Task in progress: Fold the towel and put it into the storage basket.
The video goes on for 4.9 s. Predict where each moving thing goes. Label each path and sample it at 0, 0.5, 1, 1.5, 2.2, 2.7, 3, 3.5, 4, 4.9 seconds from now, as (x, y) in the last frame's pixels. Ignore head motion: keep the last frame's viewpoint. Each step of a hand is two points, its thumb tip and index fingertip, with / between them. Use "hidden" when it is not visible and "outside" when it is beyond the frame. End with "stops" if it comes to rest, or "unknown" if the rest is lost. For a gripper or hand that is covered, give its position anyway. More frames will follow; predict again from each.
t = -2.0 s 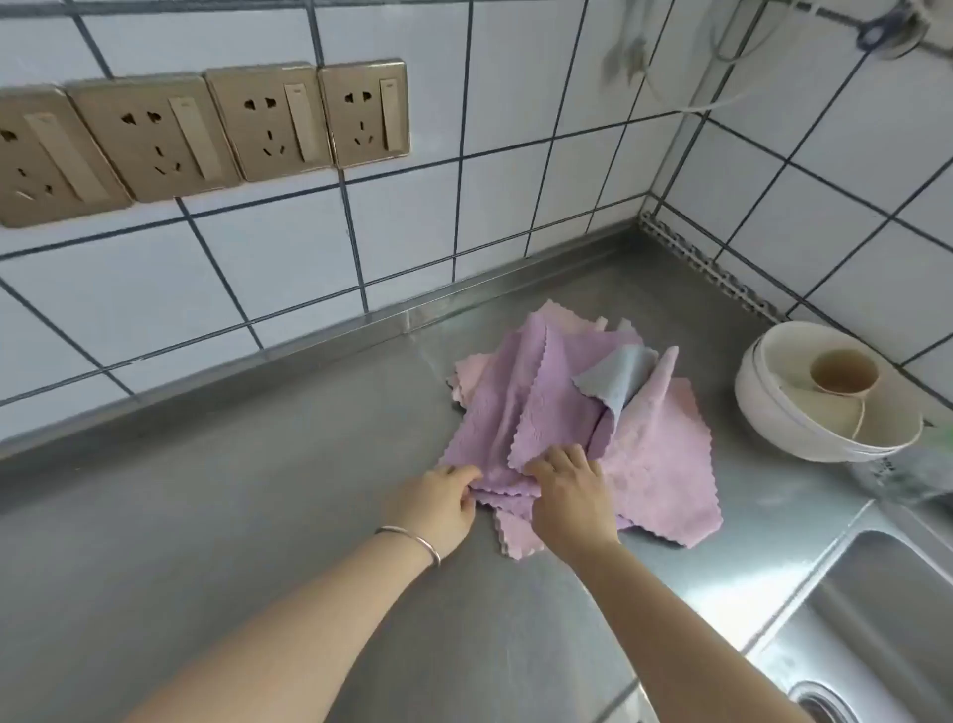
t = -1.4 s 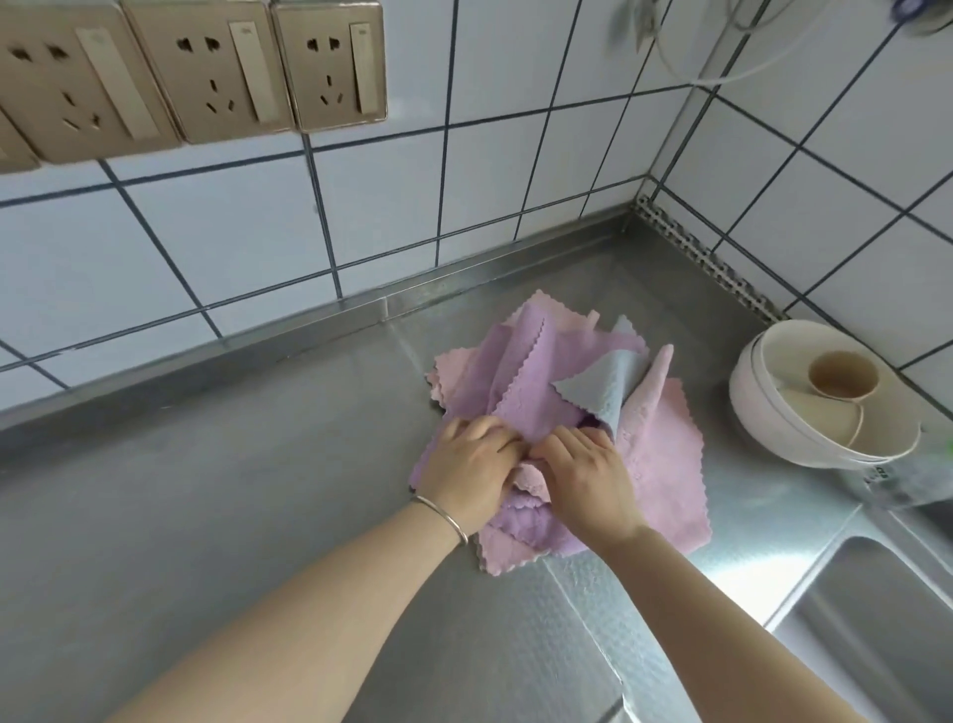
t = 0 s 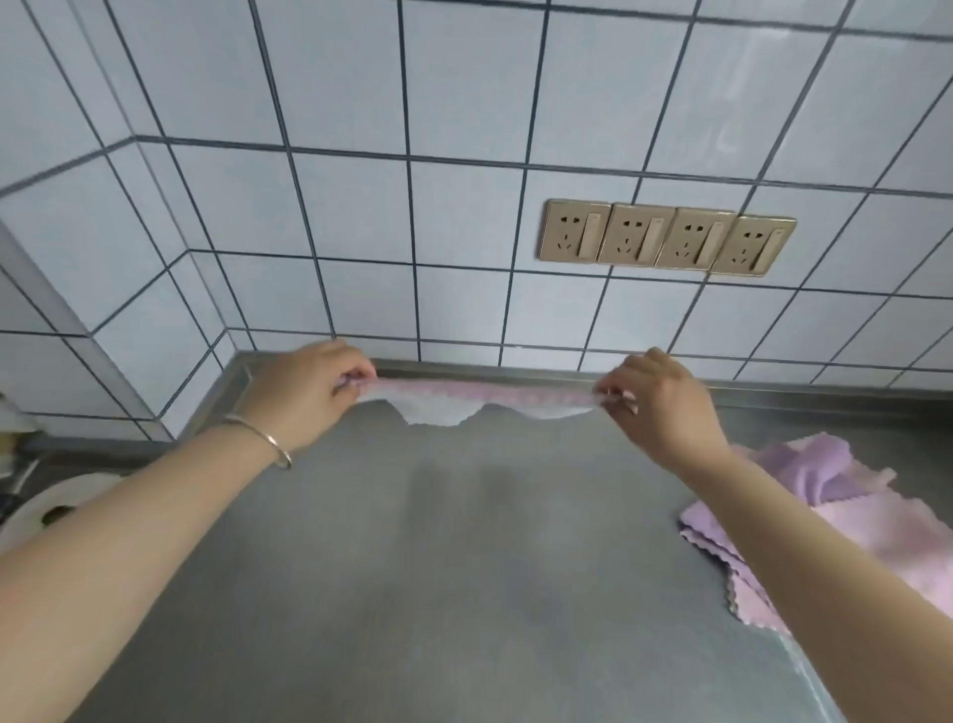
purple and grey towel: (474, 400) (491, 549) (490, 555) (488, 556) (490, 545) (490, 547) (488, 545) (493, 586) (499, 555) (496, 549)
left hand: (360, 376)/(372, 376) (398, 638)/(410, 621) (401, 483)/(398, 490) (397, 472)/(397, 477) (425, 613)/(417, 564) (390, 695)/(398, 646) (376, 626)/(395, 621) (387, 606)/(364, 609) (407, 509)/(398, 501) (410, 503)/(390, 499)
right hand: (614, 395)/(603, 394) (595, 680)/(589, 660) (589, 504)/(600, 500) (588, 508)/(595, 518) (540, 650)/(553, 608) (596, 715)/(588, 657) (610, 682)/(592, 674) (614, 665)/(624, 691) (591, 520)/(588, 536) (594, 527)/(619, 522)

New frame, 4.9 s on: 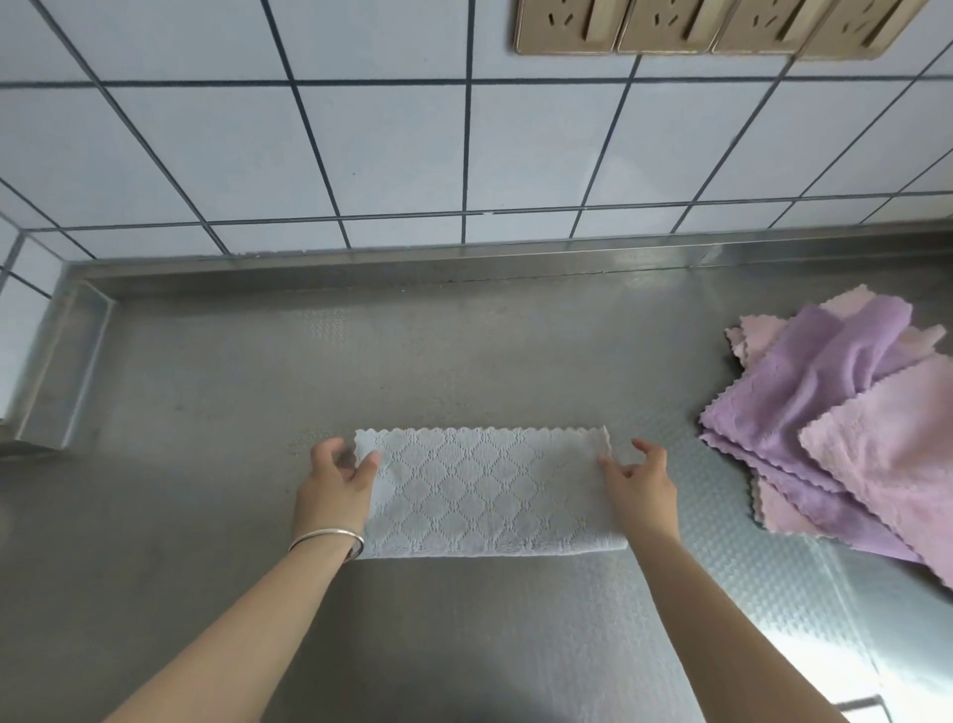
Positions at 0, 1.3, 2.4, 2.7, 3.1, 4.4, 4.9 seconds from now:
purple and grey towel: (487, 492) (492, 497) (448, 486) (429, 498) (426, 494) (457, 495) (583, 578)
left hand: (370, 452)/(344, 446) (500, 523)/(487, 480) (411, 453)/(418, 450) (376, 470)/(377, 467) (369, 468)/(352, 449) (425, 469)/(421, 470) (529, 524)/(523, 513)
right hand: (606, 452)/(634, 437) (603, 532)/(606, 540) (467, 574)/(450, 471) (470, 581)/(446, 468) (460, 579)/(446, 468) (504, 477)/(499, 481) (668, 592)/(644, 631)

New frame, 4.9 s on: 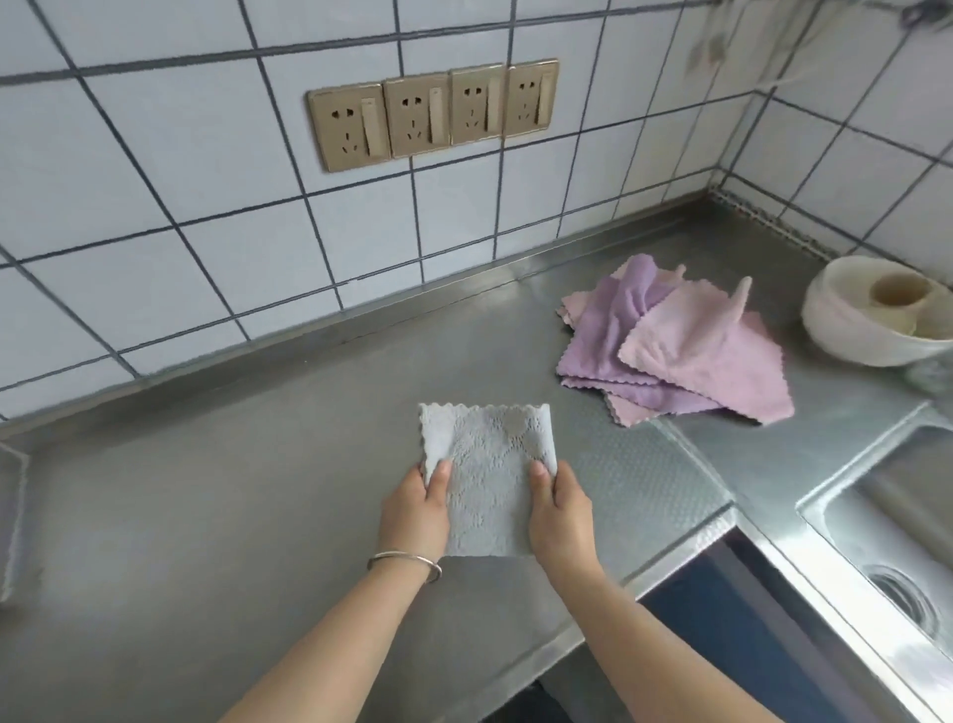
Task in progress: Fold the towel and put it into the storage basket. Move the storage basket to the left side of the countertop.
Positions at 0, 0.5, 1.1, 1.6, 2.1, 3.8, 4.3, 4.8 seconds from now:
purple and grey towel: (487, 477) outside hidden hidden hidden hidden hidden hidden
left hand: (439, 454)/(439, 459) (760, 672)/(730, 666) unknown
right hand: (539, 458)/(535, 491) outside unknown

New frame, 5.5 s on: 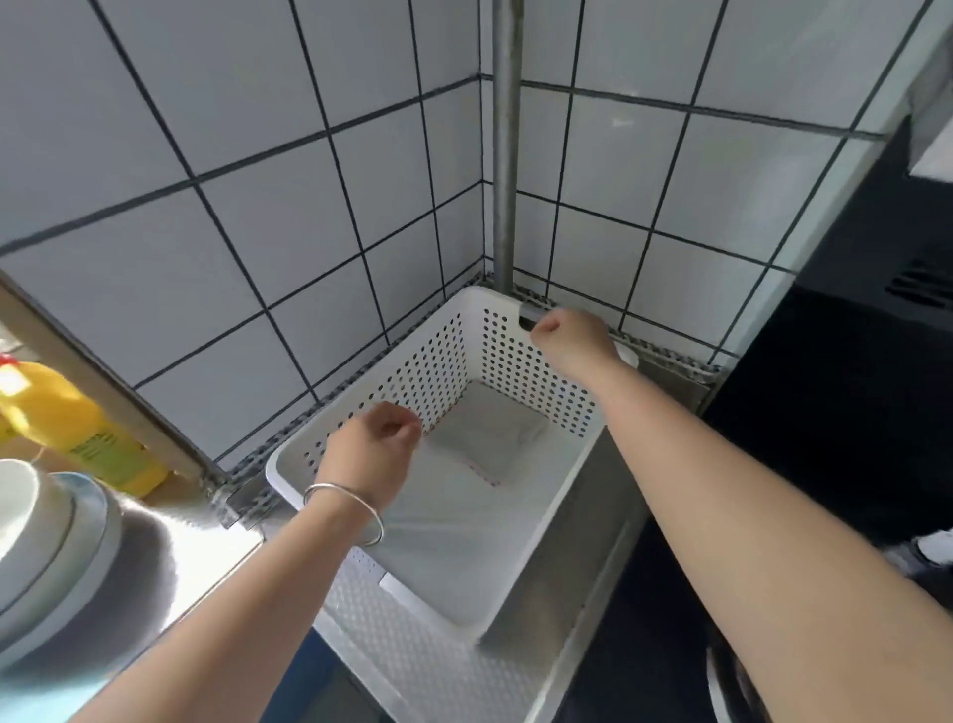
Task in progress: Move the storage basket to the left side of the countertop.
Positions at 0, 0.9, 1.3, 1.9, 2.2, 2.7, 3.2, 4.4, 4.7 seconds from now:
white perforated storage basket: (454, 455) (456, 465) (364, 538) outside hidden hidden hidden hidden hidden
left hand: (413, 419)/(427, 419) (303, 515)/(336, 530) (92, 621)/(134, 624) unknown
right hand: (542, 329)/(539, 341) (534, 320)/(536, 316) (471, 377)/(491, 368) outside unknown

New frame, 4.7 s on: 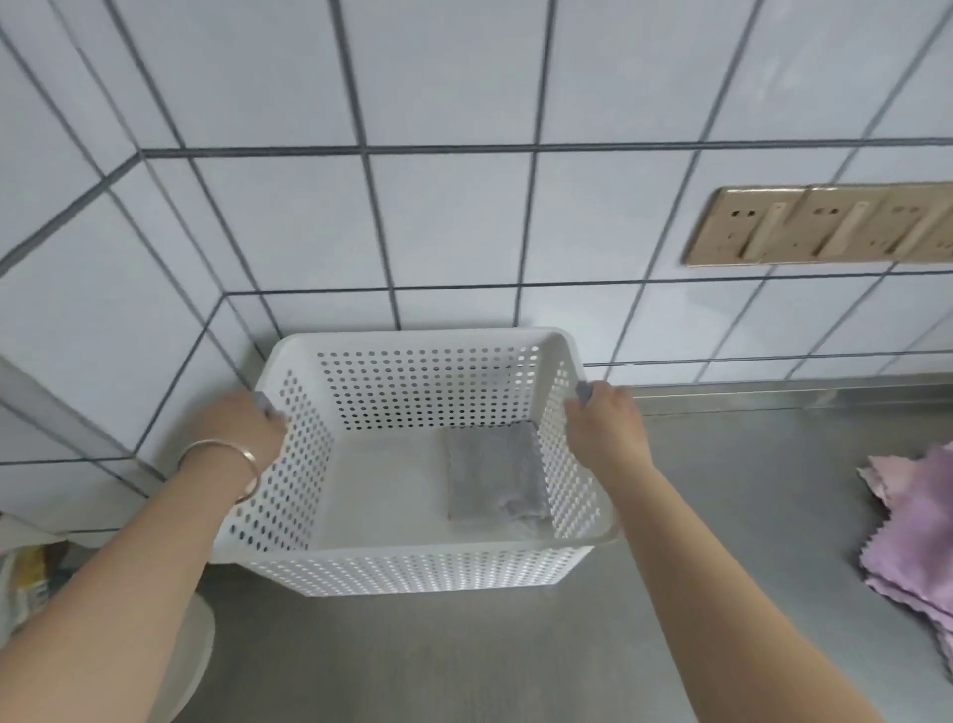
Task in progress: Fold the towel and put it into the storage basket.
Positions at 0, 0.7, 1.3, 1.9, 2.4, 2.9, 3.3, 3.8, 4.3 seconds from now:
white perforated storage basket: (417, 462) (379, 442) stops
pink and green towel: outside outside outside outside (757, 517) (735, 547) (718, 629) (698, 641) (704, 642)
left hand: (267, 405)/(252, 423) outside outside outside (773, 409)/(760, 407) (719, 668)/(724, 662) outside (607, 540)/(612, 562) (610, 544)/(598, 544)
right hand: (578, 397)/(586, 391) outside outside outside outside outside/(952, 637) outside (829, 560)/(822, 555) (843, 559)/(841, 550)

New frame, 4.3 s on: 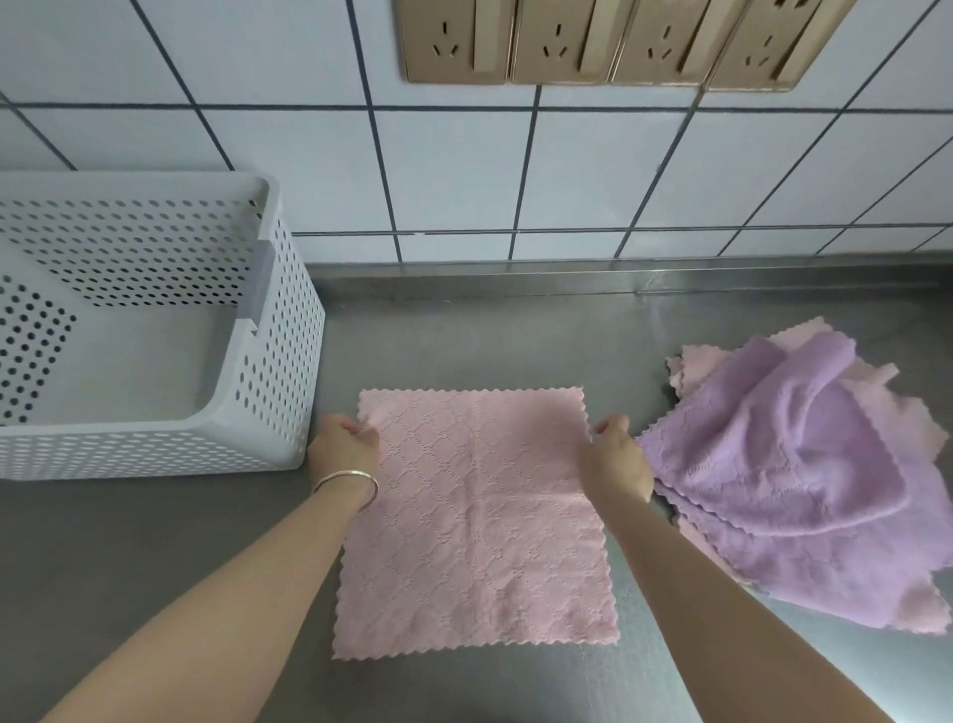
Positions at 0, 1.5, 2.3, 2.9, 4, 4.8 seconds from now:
pink and green towel: (475, 517) (492, 606) (492, 534) (499, 536) (450, 548) (419, 545)
left hand: (363, 429)/(356, 429) (369, 588)/(367, 607) (377, 483)/(367, 492) (436, 509)/(411, 477) (467, 471)/(458, 505) (372, 501)/(364, 476)
right hand: (597, 441)/(603, 432) (616, 578)/(629, 594) (593, 477)/(603, 493) (603, 514)/(631, 512) (470, 573)/(452, 568) (456, 644)/(445, 543)

